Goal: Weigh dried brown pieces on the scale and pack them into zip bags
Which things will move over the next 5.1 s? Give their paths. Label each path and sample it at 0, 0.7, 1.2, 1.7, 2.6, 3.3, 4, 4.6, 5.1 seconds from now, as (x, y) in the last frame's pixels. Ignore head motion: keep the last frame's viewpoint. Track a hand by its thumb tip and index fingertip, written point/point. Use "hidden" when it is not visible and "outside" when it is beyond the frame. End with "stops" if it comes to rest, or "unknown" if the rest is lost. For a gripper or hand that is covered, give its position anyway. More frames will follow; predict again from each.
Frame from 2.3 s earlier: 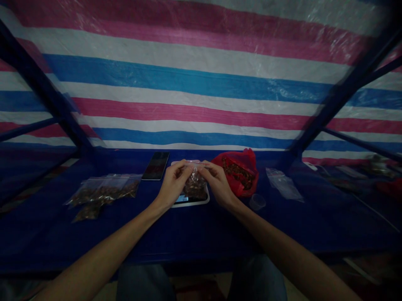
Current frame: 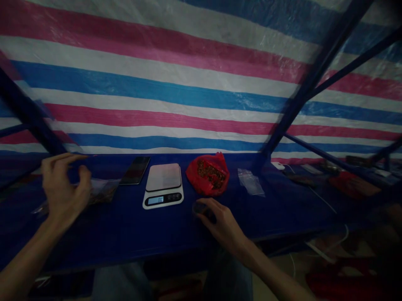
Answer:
small clear plastic cup: (200, 209) (193, 201) stops
left hand: (88, 168)/(87, 157) (137, 163)/(141, 166) (139, 166)/(143, 169) (138, 165)/(142, 168) (135, 162)/(140, 167) (136, 164)/(141, 169) stops
right hand: (199, 214)/(195, 203) (196, 171)/(193, 169) (201, 172)/(196, 173) (208, 165)/(203, 165) (200, 178)/(196, 179) (196, 200)/(192, 205) (194, 199)/(190, 205) (190, 199)/(183, 202) (213, 173)/(206, 178)

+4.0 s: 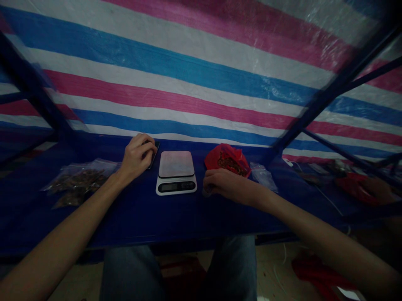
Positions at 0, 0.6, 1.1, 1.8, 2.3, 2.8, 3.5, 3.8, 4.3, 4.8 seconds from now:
small clear plastic cup: (207, 191) (207, 191) (207, 191) (207, 191) (207, 191) (207, 191) (207, 191) (208, 189) (214, 185) (206, 189)
right hand: (211, 189)/(207, 195) (206, 189)/(199, 191) (230, 164)/(223, 169) (225, 152)/(219, 155) (209, 185)/(204, 192) (210, 184)/(205, 189) (210, 188)/(204, 193) (210, 187)/(203, 190) (212, 193)/(207, 179) (212, 197)/(202, 182)

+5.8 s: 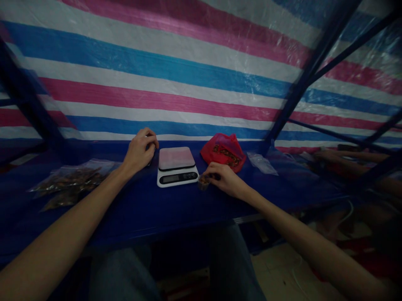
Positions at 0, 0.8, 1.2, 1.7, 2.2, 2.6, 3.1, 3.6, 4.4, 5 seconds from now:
small clear plastic cup: (203, 182) (207, 174) stops
left hand: (152, 143)/(157, 149) (152, 142)/(157, 148) (154, 143)/(158, 149) (157, 143)/(160, 151) (160, 144)/(163, 152) (157, 144)/(160, 151) (159, 145)/(162, 152) (161, 146)/(165, 154) (156, 144)/(160, 151) (153, 143)/(157, 150)
right hand: (207, 178)/(201, 178) (211, 170)/(208, 170) (201, 186)/(196, 162) (225, 140)/(225, 145) unknown

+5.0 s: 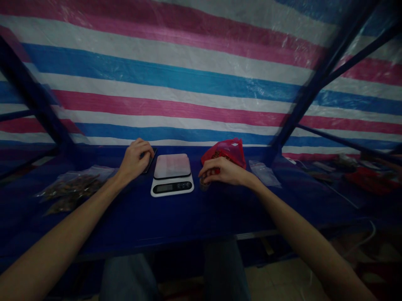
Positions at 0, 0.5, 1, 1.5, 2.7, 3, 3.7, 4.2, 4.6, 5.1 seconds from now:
right hand: (203, 182)/(199, 179) (203, 185)/(201, 182) (225, 153)/(219, 154) (223, 157)/(218, 158) (204, 178)/(197, 171) (204, 177)/(199, 170) (207, 165)/(202, 166) (208, 191)/(199, 195) (196, 194)/(192, 200) (207, 188)/(199, 188)

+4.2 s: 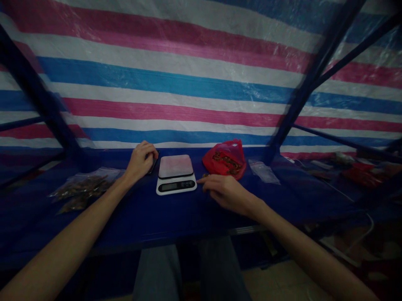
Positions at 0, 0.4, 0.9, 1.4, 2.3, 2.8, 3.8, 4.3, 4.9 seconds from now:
small clear plastic cup: (205, 178) (205, 178) (205, 175) (204, 172) (172, 164) stops
clear zip bag: hidden hidden hidden hidden hidden hidden hidden (261, 167) (226, 161)
left hand: (151, 155)/(156, 160) (152, 155)/(156, 161) (154, 156)/(158, 162) (156, 157)/(160, 163) (153, 156)/(158, 161) (151, 155)/(159, 153) (171, 169)/(166, 151) (157, 150)/(156, 143) (205, 194)/(208, 156)
right hand: (210, 187)/(203, 191) (199, 191)/(196, 197) (209, 184)/(202, 185) (197, 176)/(193, 162) (215, 144)/(208, 136) (209, 154)/(201, 151) (211, 155)/(204, 153) (257, 162)/(252, 159) (241, 164)/(232, 167)

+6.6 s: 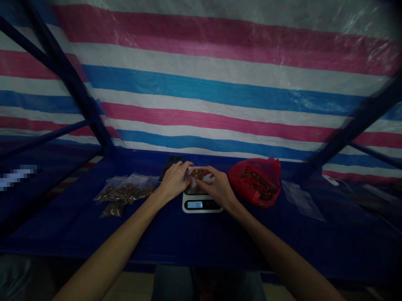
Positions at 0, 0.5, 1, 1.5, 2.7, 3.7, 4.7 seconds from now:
small clear plastic cup: (198, 176) (198, 177) (198, 174) hidden hidden hidden (252, 216)
clear zip bag: (190, 178) (188, 179) (190, 176) (186, 176) (203, 181) (204, 180) (207, 187)
left hand: (189, 177)/(194, 168) (188, 179)/(190, 173) (189, 180)/(190, 174) (197, 175)/(195, 169) (209, 165)/(204, 174) (199, 164)/(198, 169) (208, 173)/(205, 176)
right hand: (196, 181)/(197, 171) (197, 182)/(196, 173) (198, 179)/(196, 173) (189, 169)/(184, 168) (210, 166)/(210, 170) (214, 169)/(213, 174) (209, 174)/(208, 175)

